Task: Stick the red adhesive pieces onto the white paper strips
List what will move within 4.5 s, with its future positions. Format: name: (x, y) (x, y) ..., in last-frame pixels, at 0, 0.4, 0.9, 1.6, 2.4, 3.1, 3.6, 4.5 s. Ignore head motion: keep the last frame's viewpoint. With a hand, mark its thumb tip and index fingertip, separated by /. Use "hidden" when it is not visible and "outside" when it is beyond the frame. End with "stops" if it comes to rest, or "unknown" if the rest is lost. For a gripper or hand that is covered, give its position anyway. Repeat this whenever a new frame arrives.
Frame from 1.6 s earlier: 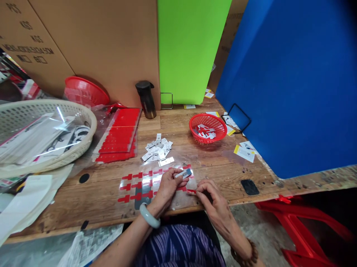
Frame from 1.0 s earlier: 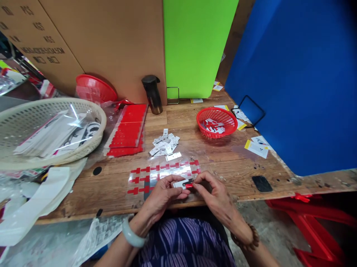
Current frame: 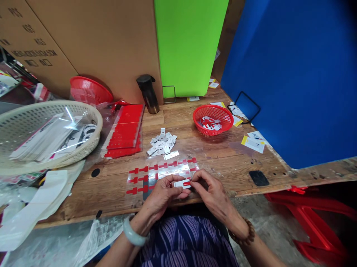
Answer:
left hand: (187, 190)/(183, 180) (187, 188)/(183, 179) (188, 186)/(183, 180) (190, 182)/(183, 178) (188, 185)/(181, 180) (183, 187)/(179, 180) (185, 182)/(180, 177) (179, 176)/(175, 175)
right hand: (194, 181)/(193, 185) (194, 181)/(194, 186) (194, 182)/(194, 187) (196, 182)/(194, 186) (195, 182)/(193, 184) (195, 176)/(193, 181) (187, 176)/(191, 181) (178, 155)/(175, 155)

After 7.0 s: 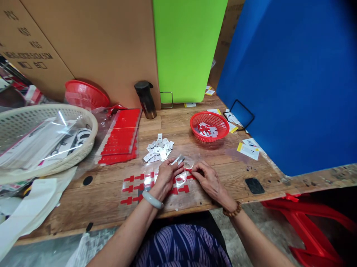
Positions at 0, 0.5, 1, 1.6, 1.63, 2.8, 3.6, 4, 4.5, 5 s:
white paper strip: (177, 161) (178, 178) (174, 189) stops
red adhesive piece: (189, 170) (189, 179) (181, 191) (181, 190) (181, 190) (181, 191) (180, 190) (181, 191) stops
left hand: (180, 164)/(177, 160) (179, 184)/(177, 173) (178, 194)/(177, 184) (181, 195)/(179, 185) (181, 195)/(179, 185) (182, 193)/(179, 185) (182, 192)/(177, 184) stops
right hand: (195, 171)/(195, 176) (194, 178)/(197, 180) (187, 187)/(187, 190) stops

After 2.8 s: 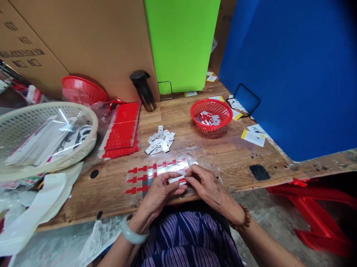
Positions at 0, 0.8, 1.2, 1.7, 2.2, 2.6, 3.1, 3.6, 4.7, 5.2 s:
left hand: (184, 182)/(181, 175) (184, 181)/(179, 174) (184, 178)/(179, 176) (183, 179)/(178, 175) (185, 179)/(179, 175) (185, 180)/(179, 177) (183, 180)/(178, 177) (183, 182)/(178, 179) (169, 163)/(169, 161) (173, 164)/(172, 163)
right hand: (190, 177)/(188, 181) (189, 178)/(187, 182) (190, 176)/(188, 179) (189, 177)/(188, 180) (190, 178)/(187, 181) (189, 178)/(187, 178) (189, 175)/(189, 161) (180, 181)/(183, 182) (198, 125)/(199, 126) (160, 138)/(159, 138)

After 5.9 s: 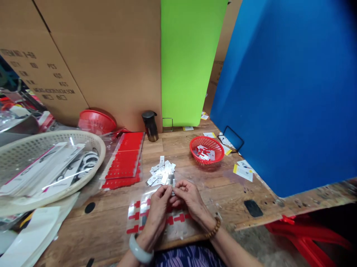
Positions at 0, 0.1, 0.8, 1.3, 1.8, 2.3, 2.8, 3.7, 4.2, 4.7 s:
white paper strip: (171, 182) (175, 191) (187, 200) (187, 194) (187, 189) (186, 190) (187, 195) (187, 207) stops
red adhesive piece: (195, 202) (195, 202) (195, 202) (195, 202) (195, 202) (196, 204) (198, 204) (191, 208) stops
left hand: (173, 186)/(174, 190) (176, 188)/(177, 195) (187, 200)/(185, 204) (190, 190)/(187, 192) (191, 190)/(188, 190) (190, 192)/(187, 190) (190, 200)/(187, 192) (191, 214)/(191, 202) (192, 215)/(192, 203) (196, 212)/(193, 203)
right hand: (173, 187)/(176, 190) (176, 190)/(179, 193) (197, 196)/(194, 188) (201, 201)/(198, 201) (202, 202)/(197, 200) (202, 204)/(201, 208) (204, 206)/(206, 208) (199, 207)/(199, 209) stops

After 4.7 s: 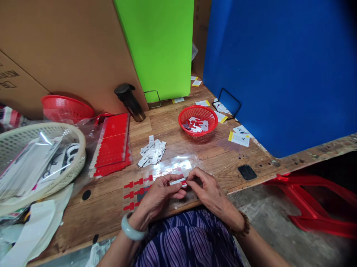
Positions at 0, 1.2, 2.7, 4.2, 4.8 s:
left hand: (185, 187)/(183, 178) (184, 184)/(183, 178) (176, 181)/(177, 175) (167, 176)/(166, 174) (171, 178)/(170, 176)
right hand: (190, 181)/(189, 184) (191, 179)/(189, 182) (181, 175)/(185, 180) (173, 177)/(168, 167) (178, 180)/(175, 166)

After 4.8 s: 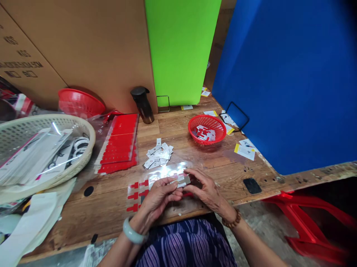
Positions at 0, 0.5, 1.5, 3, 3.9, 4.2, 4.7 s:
white paper strip: (181, 181) (178, 173) (179, 165) (182, 179) stops
red adhesive piece: hidden (189, 170) (191, 169) (188, 178) stops
clear backing sheet with red adhesive pieces: (163, 193) (172, 189) (174, 187) stops
left hand: (179, 183)/(178, 181) (179, 174)/(176, 174) (179, 166)/(178, 164) (183, 180)/(183, 174) (184, 180)/(185, 174) (184, 180)/(185, 174) (187, 179)/(183, 174)
right hand: (186, 186)/(184, 172) (202, 175)/(197, 171) (196, 167)/(192, 170) (194, 177)/(193, 179) (194, 177)/(194, 180) (194, 177)/(193, 179) (192, 180)/(192, 181)

